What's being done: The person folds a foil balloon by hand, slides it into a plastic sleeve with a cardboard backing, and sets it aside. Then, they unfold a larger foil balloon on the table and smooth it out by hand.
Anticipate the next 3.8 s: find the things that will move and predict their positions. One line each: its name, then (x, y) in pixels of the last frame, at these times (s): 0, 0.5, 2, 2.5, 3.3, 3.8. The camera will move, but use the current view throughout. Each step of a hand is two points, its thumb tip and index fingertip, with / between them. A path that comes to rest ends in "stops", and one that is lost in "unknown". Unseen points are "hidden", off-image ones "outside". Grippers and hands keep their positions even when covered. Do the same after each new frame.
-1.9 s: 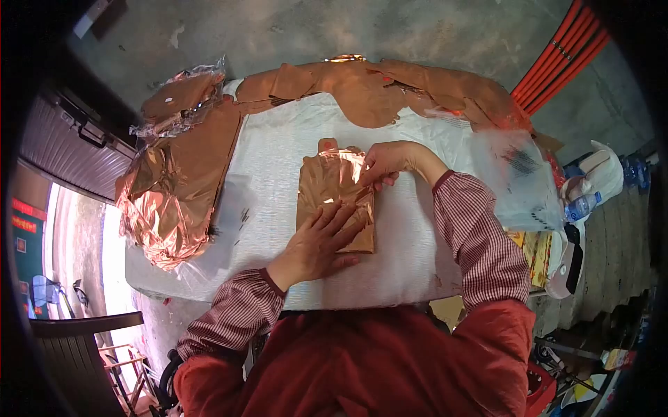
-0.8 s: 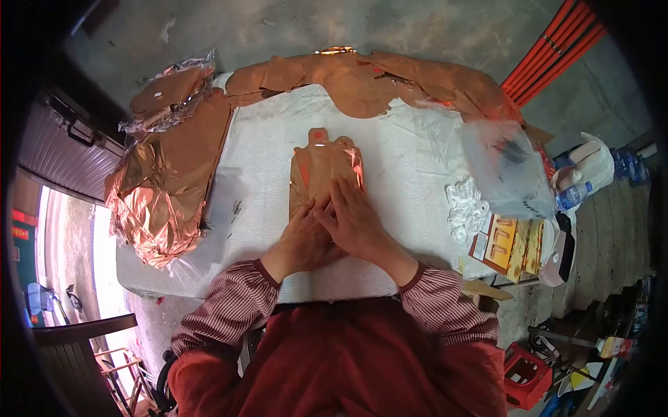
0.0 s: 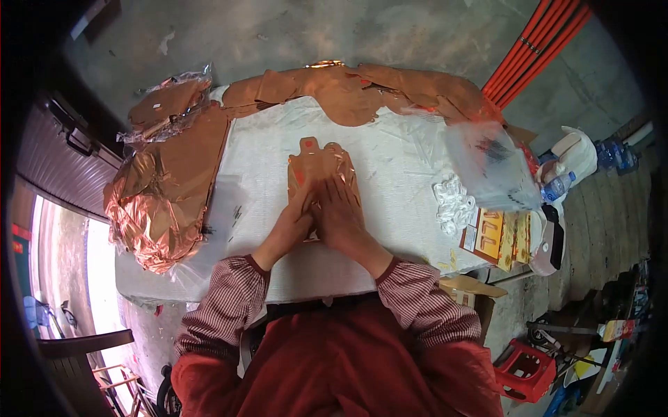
rose-gold foil balloon: (323, 186) (323, 190) (312, 152) (316, 261) (312, 246) (310, 248)
left hand: (311, 216)/(309, 173) (311, 213)/(310, 184) (280, 157)/(286, 151) (282, 286)/(294, 277) (294, 266)/(291, 262) (300, 266)/(290, 268)
right hand: (315, 207)/(320, 181) (313, 205)/(325, 177) (346, 160)/(340, 157) (360, 273)/(340, 264) (345, 248)/(355, 222) (331, 265)/(330, 237)

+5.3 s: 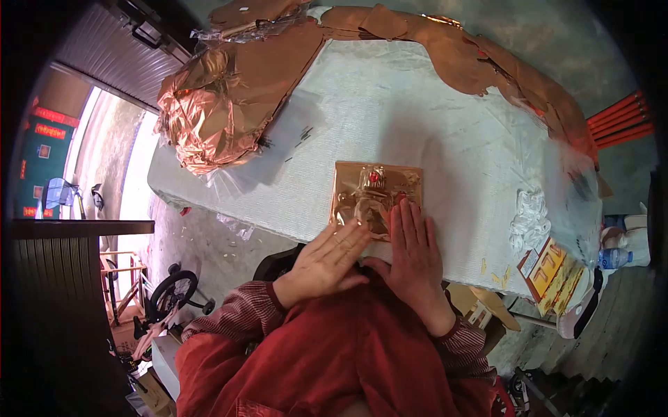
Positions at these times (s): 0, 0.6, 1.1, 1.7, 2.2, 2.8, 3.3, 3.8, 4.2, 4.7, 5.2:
rose-gold foil balloon: (377, 199) (376, 199) (379, 200) (376, 200) (372, 208) (373, 217) (393, 180) (378, 209) stops
left hand: (362, 280)/(367, 236) (369, 279)/(375, 229) (343, 252)/(358, 227) (352, 244)/(363, 217) (338, 231)/(352, 211) (341, 200)/(355, 195) (338, 185)/(350, 172) (342, 242)/(347, 226) (344, 236)/(345, 225) (346, 236)/(348, 224) (372, 267)/(389, 240)
right hand: (368, 258)/(399, 207) (369, 257)/(399, 207) (330, 277)/(362, 224) (406, 244)/(409, 224) (416, 234)/(408, 221) (418, 202)/(409, 197) (442, 197)/(435, 184) (416, 257)/(427, 217) (407, 233)/(426, 199) (410, 236)/(418, 231) (414, 227)/(420, 230)

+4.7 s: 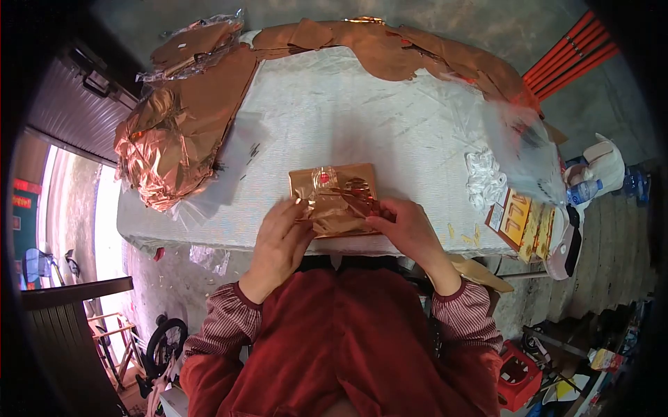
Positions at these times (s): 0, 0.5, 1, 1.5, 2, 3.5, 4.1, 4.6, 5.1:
left hand: (310, 234)/(309, 222) (343, 259)/(351, 228) (351, 263)/(363, 226) (358, 269)/(373, 229) (359, 271)/(373, 228) (332, 267)/(335, 230) (291, 243)/(284, 222) (295, 223)/(288, 212) (296, 222)/(284, 224)
right hand: (371, 220)/(377, 214) (371, 210)/(379, 212) (374, 207)/(383, 211) (375, 204)/(384, 207) (384, 222)/(387, 212) (356, 265)/(371, 225) (347, 265)/(362, 222) stops

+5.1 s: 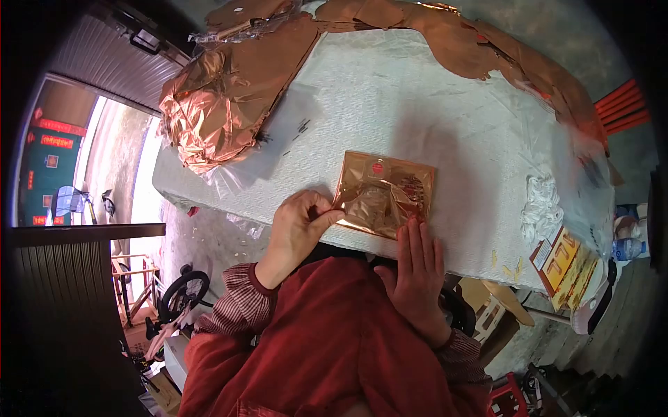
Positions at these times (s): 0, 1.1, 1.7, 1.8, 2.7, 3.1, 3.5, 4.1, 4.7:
rose-gold foil balloon: (385, 195) (384, 195) (384, 195) (383, 195) (385, 194) (384, 195) (383, 193) (372, 191) (403, 211)
left hand: (334, 212)/(321, 211) (340, 201)/(337, 204) (342, 202)/(333, 204) (336, 203)/(333, 199) (370, 272)/(374, 224) (338, 248)/(341, 211) (324, 231)/(344, 205) (367, 230)/(380, 209) (264, 160)/(280, 131)

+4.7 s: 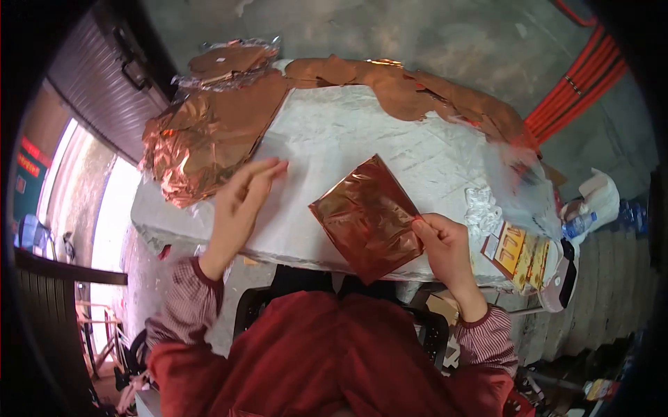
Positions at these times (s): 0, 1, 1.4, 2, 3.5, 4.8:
rose-gold foil balloon: (368, 219) (380, 189) (340, 156) (336, 163) (365, 181) (347, 186)
printed cardboard backing card: (504, 249) (504, 249) (506, 245) (505, 244) (564, 234) (378, 222)
left hand: (269, 178)/(276, 161) (370, 200)/(377, 197) (329, 160)/(332, 165) (325, 166)/(332, 165) (352, 190)/(359, 183) (338, 190)/(343, 191)
right hand: (410, 226)/(409, 230) (441, 242)/(443, 227) (499, 276)/(507, 251) (503, 278)/(508, 250) (588, 249)/(585, 244) (418, 232)/(419, 239)

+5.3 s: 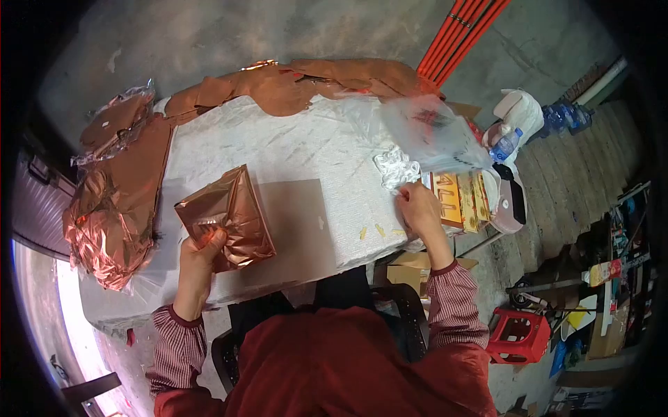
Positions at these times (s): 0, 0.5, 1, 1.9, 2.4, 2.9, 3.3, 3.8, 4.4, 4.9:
rose-gold foil balloon: (227, 219) (245, 228) (276, 223) (283, 225) (276, 226) (282, 226) (279, 228) stops
small white ribbon coil: (400, 190) (297, 230) hidden hidden hidden hidden hidden hidden hidden hidden
left hand: (222, 232)/(226, 225) (236, 231)/(239, 228) (275, 232)/(274, 229) (278, 230)/(280, 224) (277, 227)/(278, 227) (274, 236)/(269, 197) (269, 259)/(258, 200) (282, 287)/(272, 246) (257, 237)/(244, 197) (225, 267)/(228, 259)
right hand: (400, 197)/(403, 196) (311, 220)/(312, 216) (325, 219)/(317, 207) (334, 207)/(328, 192) (283, 235)/(288, 197) stops

